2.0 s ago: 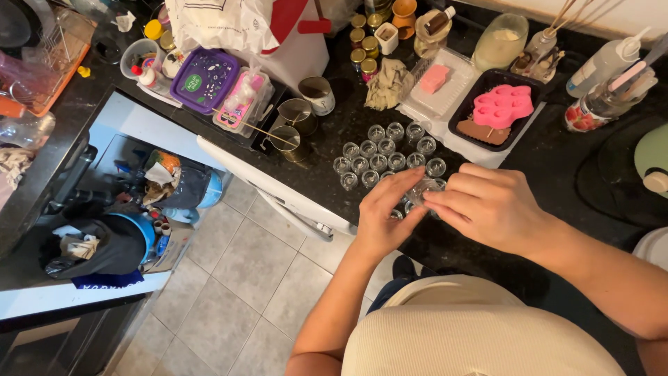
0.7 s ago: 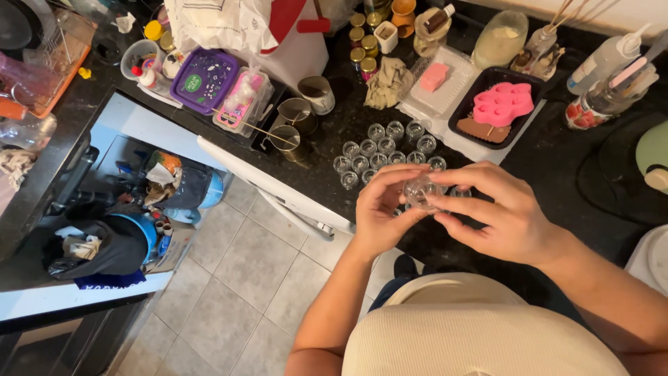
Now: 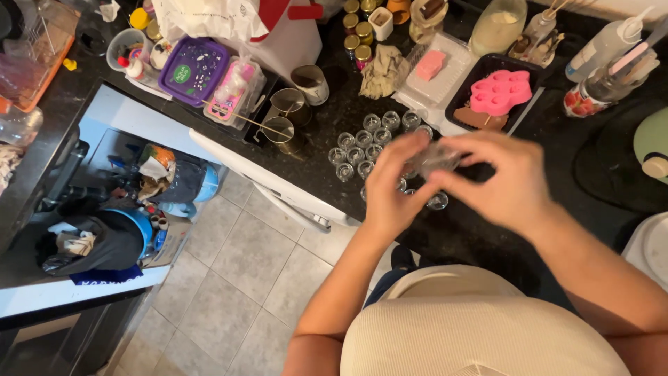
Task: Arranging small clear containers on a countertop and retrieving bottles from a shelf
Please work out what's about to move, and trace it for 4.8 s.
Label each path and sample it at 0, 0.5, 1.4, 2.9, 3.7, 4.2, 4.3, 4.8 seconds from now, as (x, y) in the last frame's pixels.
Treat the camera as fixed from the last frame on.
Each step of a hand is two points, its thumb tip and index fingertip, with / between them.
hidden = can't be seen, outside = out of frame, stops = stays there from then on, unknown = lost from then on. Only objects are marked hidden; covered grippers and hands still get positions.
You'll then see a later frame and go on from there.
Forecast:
small clear glass jar: (435, 161) (456, 158) hidden hidden (452, 162) stops
small clear glass jar: (411, 120) (408, 118) (452, 161) (439, 171) (474, 168) hidden hidden hidden
small clear glass jar: (390, 120) (390, 120) (390, 120) (390, 120) (390, 119) (424, 130) (441, 149) (437, 170)
left hand: (442, 176)/(427, 141) (403, 130)/(404, 108) (459, 178)/(455, 141) (447, 184)/(437, 160) (393, 129)/(380, 106) (428, 147)/(428, 121) (448, 163)/(449, 133) (439, 186)/(445, 150)
right hand: (432, 175)/(441, 144) (451, 168)/(457, 150) (458, 143)/(431, 162) (442, 174)/(441, 170) (470, 175)/(480, 159) (466, 157)/(465, 138) (456, 150)/(452, 135) (447, 183)/(440, 165)

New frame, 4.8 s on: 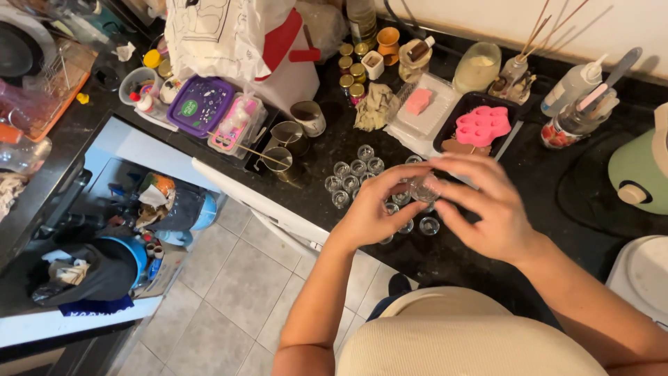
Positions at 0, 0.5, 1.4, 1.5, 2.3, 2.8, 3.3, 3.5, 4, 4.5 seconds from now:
small clear glass jar: (423, 189) (423, 190) (446, 191) (468, 203) stops
small clear glass jar: (376, 165) (376, 165) (376, 165) (376, 165) (376, 163) (454, 189) (460, 203) (463, 204) (449, 185) (391, 160)
left hand: (427, 205)/(430, 172) (427, 205)/(431, 173) (438, 214)/(423, 163) (386, 176)/(378, 149) (378, 171)/(376, 156) (468, 201)/(466, 180) (452, 202)/(452, 206) (451, 200)/(450, 204) (458, 206)/(453, 180) (390, 167)/(393, 143)
right hand: (433, 201)/(425, 185) (433, 191)/(434, 187) (445, 205)/(457, 183) (464, 215)/(476, 196) (471, 214)/(483, 186) (479, 189)/(443, 168) (481, 194)/(447, 181) (485, 193)/(450, 183) (467, 171)/(434, 164) (452, 201)/(439, 195)

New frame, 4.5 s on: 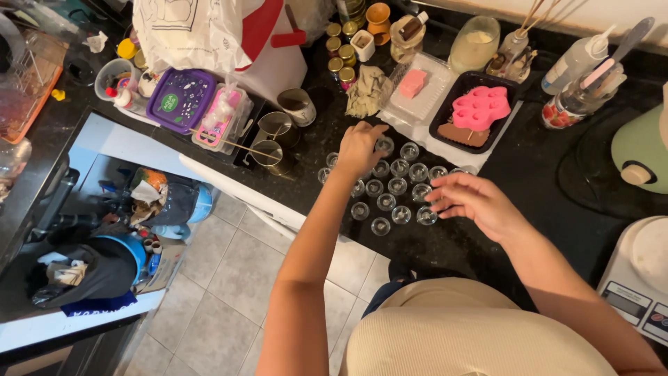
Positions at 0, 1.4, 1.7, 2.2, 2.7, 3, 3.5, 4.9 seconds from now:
small clear glass jar: hidden (421, 194) (428, 194) (431, 197) (363, 158) (362, 168) stops
small clear glass jar: (350, 159) (350, 159) (350, 159) (350, 159) (350, 158) (351, 157) (351, 156) (448, 233)
left hand: (382, 154)/(384, 129) (425, 209)/(428, 191) (424, 206)/(429, 197) (432, 204)/(434, 196) (362, 174)/(368, 147) (361, 178)/(365, 157) (350, 164)/(351, 143) (438, 243)/(435, 244)
right hand: (445, 190)/(432, 184) (431, 199)/(416, 176) (436, 205)/(426, 177) (437, 206)/(426, 178) (425, 192)/(412, 167) (425, 211)/(409, 194) (419, 213)/(404, 201) (469, 243)/(441, 218)

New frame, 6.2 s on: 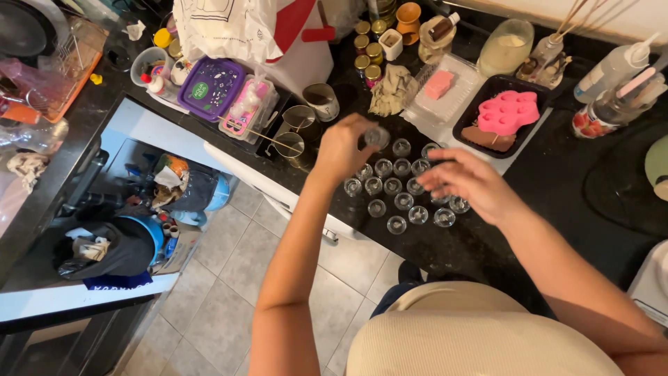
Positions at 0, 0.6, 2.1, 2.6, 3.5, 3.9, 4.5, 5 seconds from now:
small clear glass jar: (376, 138) (371, 150) stops
small clear glass jar: (379, 137) (379, 137) (383, 174) (376, 126) (376, 135) stops
small clear glass jar: (352, 187) (352, 187) (352, 187) (352, 187) (411, 169) (413, 172) (349, 192) (351, 190)
left hand: (375, 152)/(376, 128) (373, 161)/(369, 139) (396, 180)/(373, 149) (359, 200)/(339, 183) (420, 178)/(411, 150) (425, 181)/(416, 153) (361, 201)/(345, 185) (378, 190)/(354, 161)
right hand: (440, 170)/(428, 155) (395, 144)/(391, 126) (383, 182)/(378, 163) (378, 137)/(370, 119) (423, 165)/(424, 166) (425, 166)/(424, 166) (359, 176)/(361, 170) (367, 184)/(379, 184)

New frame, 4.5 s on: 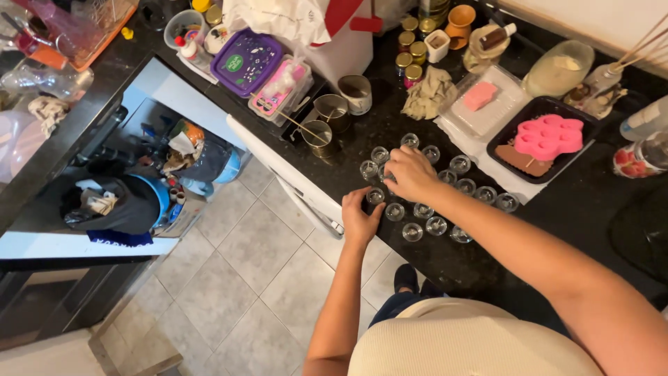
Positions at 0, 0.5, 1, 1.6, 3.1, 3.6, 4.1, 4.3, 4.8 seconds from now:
small clear glass jar: (388, 173) (398, 186) (474, 206) (467, 206) (474, 232) (473, 231) (481, 220) (485, 221) (467, 202)
left hand: (383, 207)/(371, 188) (410, 202)/(392, 170) (489, 212)/(480, 193) (481, 212)/(469, 192) (482, 235)/(479, 237) (480, 238)/(472, 238) (478, 229)/(474, 224) (483, 228)/(478, 230) (479, 231)/(467, 183)
right hand: (386, 181)/(389, 175) (401, 194)/(412, 196) (484, 209)/(486, 211) (483, 206)/(480, 212) (475, 232)/(480, 214) (471, 229)/(479, 213) (480, 227)/(494, 206) (480, 225)/(497, 204) (467, 217)/(481, 184)

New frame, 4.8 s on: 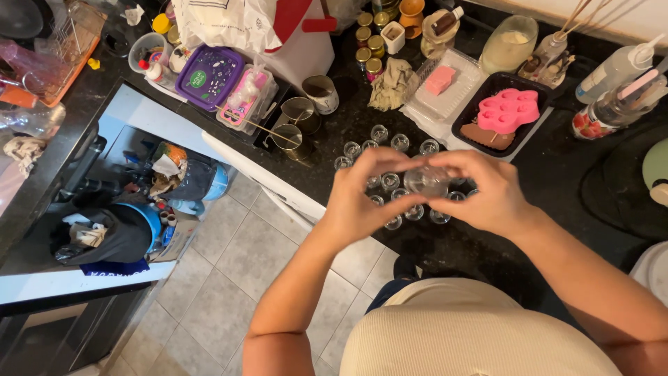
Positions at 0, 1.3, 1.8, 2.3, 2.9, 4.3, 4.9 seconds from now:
small clear glass jar: (427, 181) (361, 167) (361, 167) (361, 167) (361, 167) (361, 167) hidden
small clear glass jar: (342, 164) (341, 163) (350, 163) (380, 174) (382, 175) (345, 174) hidden
small clear glass jar: (352, 149) (352, 149) (352, 149) (352, 149) (352, 149) (354, 153) (346, 170)
left hand: (430, 204)/(411, 160) (341, 180)/(333, 149) (359, 170)/(348, 152) (388, 185)/(381, 159) (390, 188)/(383, 159) (353, 184)/(342, 165) (364, 183)/(350, 155)
right hand: (425, 194)/(431, 160) (415, 210)/(407, 188) (411, 193)/(408, 184) (391, 168)/(391, 170) (389, 166)/(398, 168) (361, 152)/(348, 148) (364, 166)/(348, 159)

